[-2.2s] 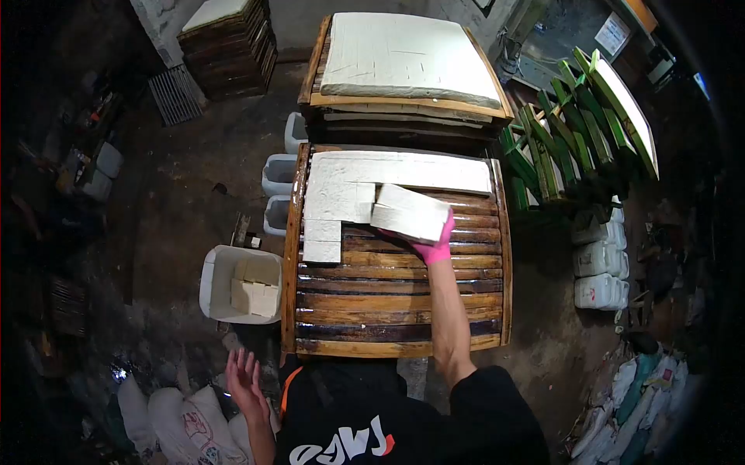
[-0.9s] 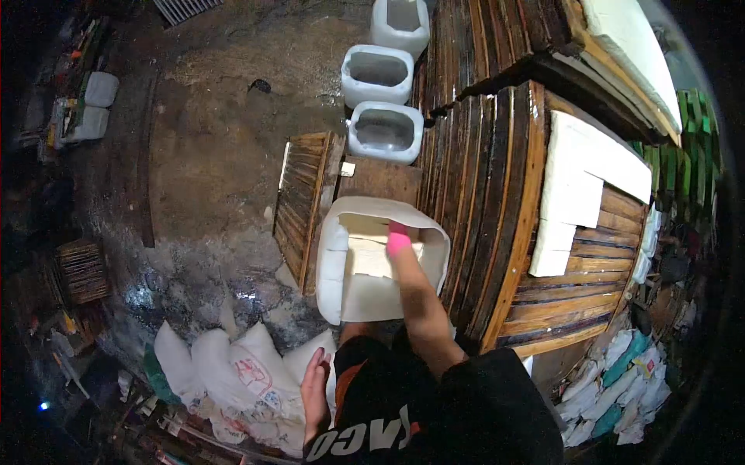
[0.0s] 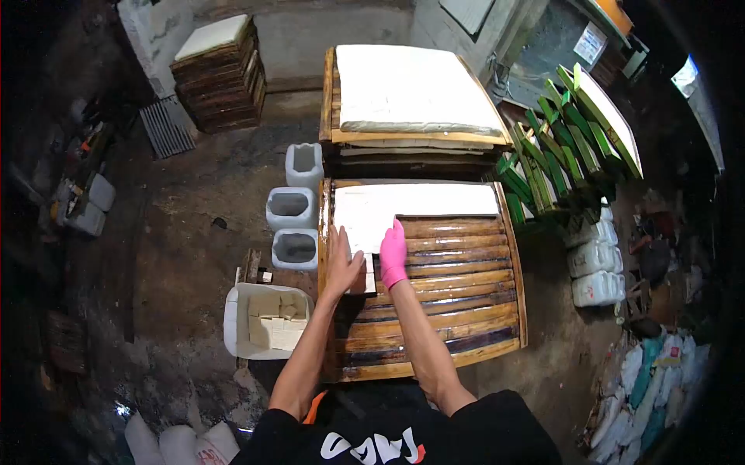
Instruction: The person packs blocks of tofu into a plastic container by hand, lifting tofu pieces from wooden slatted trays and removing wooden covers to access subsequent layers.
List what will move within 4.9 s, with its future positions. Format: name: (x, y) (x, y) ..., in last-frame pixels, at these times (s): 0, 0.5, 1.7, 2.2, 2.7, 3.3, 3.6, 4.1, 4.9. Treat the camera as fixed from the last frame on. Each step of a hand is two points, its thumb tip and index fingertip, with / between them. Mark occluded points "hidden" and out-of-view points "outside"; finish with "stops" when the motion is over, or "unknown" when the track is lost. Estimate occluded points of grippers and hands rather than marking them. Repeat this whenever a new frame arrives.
bunch of white tofu blocks: (375, 234) (399, 239) (300, 326) (297, 327) (297, 325) hidden hidden hidden hidden
bunch of white tofu blocks: (361, 269) (361, 269) (361, 269) (361, 269) (361, 269) (361, 269) (355, 253) (357, 271) (367, 254)
left hand: (359, 251)/(341, 228) (320, 299)/(310, 280) (255, 433)/(257, 431) (257, 430)/(262, 430) (255, 430)/(257, 427) (253, 424)/(256, 417) (264, 402)/(266, 400) (286, 408)/(284, 404) (369, 255)/(353, 236)
right hand: (389, 227)/(391, 221) (403, 258)/(395, 236) (291, 299)/(300, 299) (277, 299)/(287, 294) (282, 297)/(289, 294) (254, 296)/(260, 292) (329, 257)/(363, 245) (360, 261)/(392, 244) (376, 247)/(382, 231)

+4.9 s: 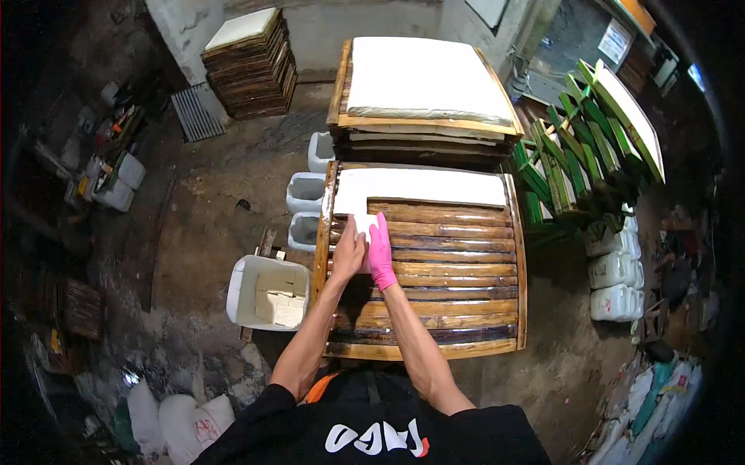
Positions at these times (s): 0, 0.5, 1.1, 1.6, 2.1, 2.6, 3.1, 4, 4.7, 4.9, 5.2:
bunch of white tofu blocks: (364, 234) (390, 264) (390, 279) (262, 285) (288, 313) hidden hidden hidden hidden hidden hidden
bunch of white tofu blocks: (484, 189) (484, 189) (484, 189) (484, 189) (484, 189) (484, 189) (484, 189) (484, 200) (267, 276) (268, 301) (285, 302)
left hand: (363, 233)/(351, 215) (396, 280)/(375, 242) (391, 304)/(366, 263) (264, 294)/(273, 286) (239, 346)/(240, 334) (215, 361)/(225, 356) (256, 389)/(261, 390) (300, 414)/(298, 411) (184, 382)/(193, 374) (142, 373)/(150, 371) (138, 347)/(148, 348)
right hand: (371, 226)/(380, 212) (407, 245)/(406, 233) (401, 251)/(381, 263) (257, 282)/(254, 276) (270, 290)/(271, 294) (261, 282)/(260, 282) (512, 192)/(507, 190) (511, 194)/(486, 185) (257, 257)/(250, 272) (254, 292)/(253, 302) (274, 288)/(271, 295)

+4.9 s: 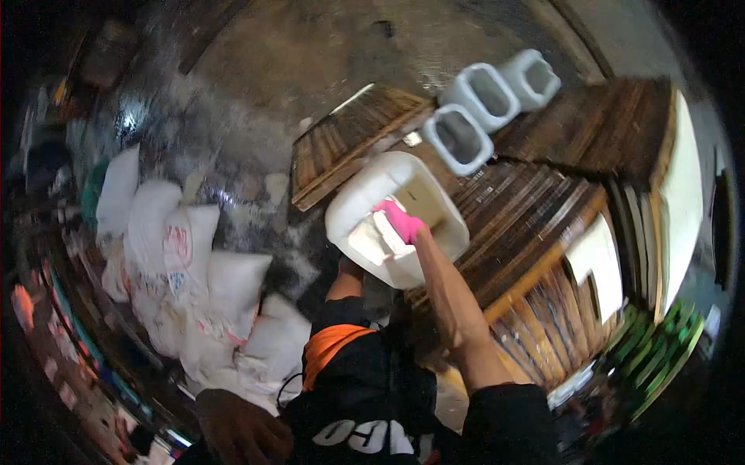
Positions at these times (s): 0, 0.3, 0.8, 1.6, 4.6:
bunch of white tofu blocks: (609, 285) (609, 285) (609, 285) (609, 285) (400, 233)
left hand: outside (186, 395)/(210, 398) (192, 398)/(216, 398) outside (232, 315)/(243, 311)
right hand: (382, 208)/(369, 218) (399, 203)/(388, 207) (399, 204)/(398, 203) (615, 320)/(607, 308) (381, 250)/(383, 251)

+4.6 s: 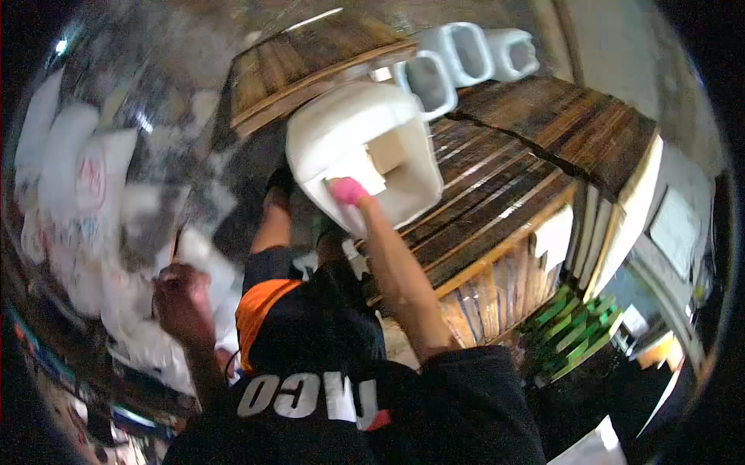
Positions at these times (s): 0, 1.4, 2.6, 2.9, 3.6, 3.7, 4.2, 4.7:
bunch of white tofu blocks: (560, 226) (570, 251) (382, 148) (401, 162) hidden hidden hidden hidden
small white tofu piece: (542, 241) (542, 241) (542, 241) (542, 241) (542, 241) (546, 238) (526, 251) (379, 169)
left hand: (167, 284)/(180, 276) (581, 218)/(573, 198) (383, 129)/(370, 110) (378, 206)/(374, 191) (307, 200)/(314, 189) (311, 210)/(320, 194) (244, 197)/(252, 188) (220, 225)/(228, 217)
right hand: (329, 189)/(330, 190) (585, 261)/(586, 252) (395, 132)/(390, 114) (404, 152)/(403, 151) (546, 249)/(554, 253) (551, 232)/(559, 246) (538, 255)/(536, 242) (385, 166)/(393, 155)

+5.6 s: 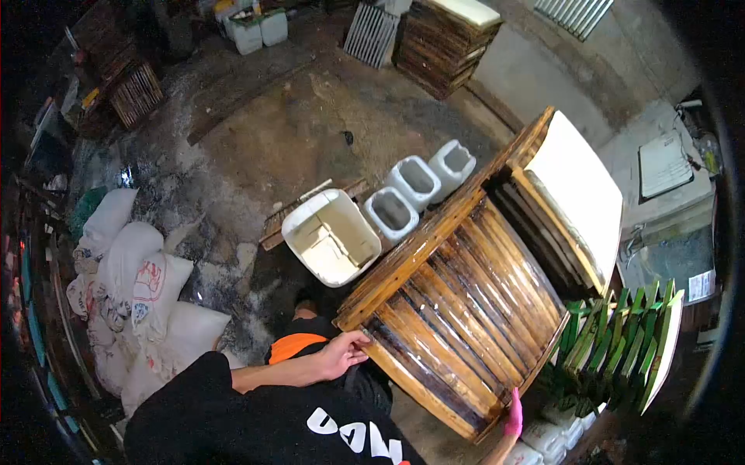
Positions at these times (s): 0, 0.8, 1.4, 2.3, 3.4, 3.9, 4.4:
wooden slatted tray: (462, 314) (309, 211) (291, 186) hidden hidden (310, 198) (310, 198)
bunch of white tofu blocks: hidden hidden hidden (461, 405) (471, 406) (333, 244) (322, 254)
left hand: (367, 339)/(367, 339) (197, 220)/(208, 217) (224, 380)/(231, 386) (329, 267)/(335, 257) (353, 298)/(360, 281) (325, 225)/(334, 236) (244, 234)/(254, 242)
right hand: (516, 391)/(507, 391) (357, 150)/(357, 158) (280, 188)/(280, 194) (473, 414)/(484, 412) (493, 419)/(487, 397) (332, 229)/(324, 229) (326, 228)/(329, 240)

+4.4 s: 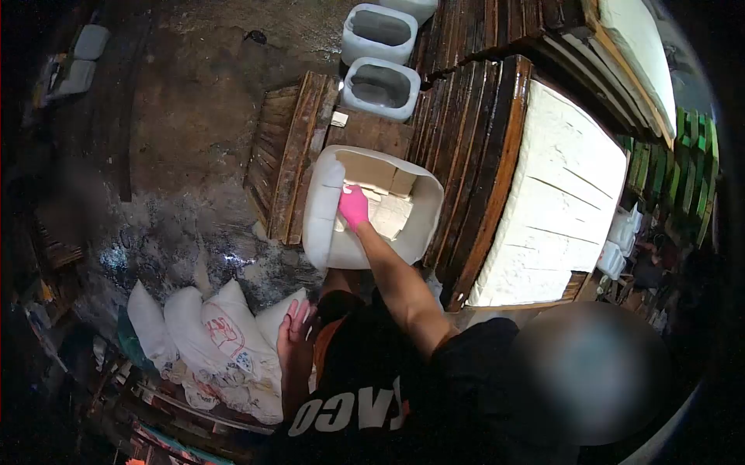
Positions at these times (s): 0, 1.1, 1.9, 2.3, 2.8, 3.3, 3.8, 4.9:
bunch of white tofu blocks: (549, 286) (549, 286) (505, 256) (367, 214) (368, 214) hidden hidden hidden
bunch of white tofu blocks: (583, 256) (583, 256) (583, 256) (583, 256) (583, 256) (583, 256) (588, 257) (397, 210)
left hand: (284, 318)/(297, 302) (542, 315)/(559, 285) (503, 275)/(457, 250) (362, 227)/(368, 225) (286, 314)/(293, 294) (491, 308)/(497, 286) (491, 326)/(488, 306) (376, 221)/(377, 228)
right hand: (338, 185)/(348, 188) (580, 285)/(565, 276) (550, 254)/(510, 233) (354, 190)/(357, 198) (361, 186)/(362, 188) (606, 279)/(607, 268) (610, 256)/(596, 251) (372, 204)/(370, 219)

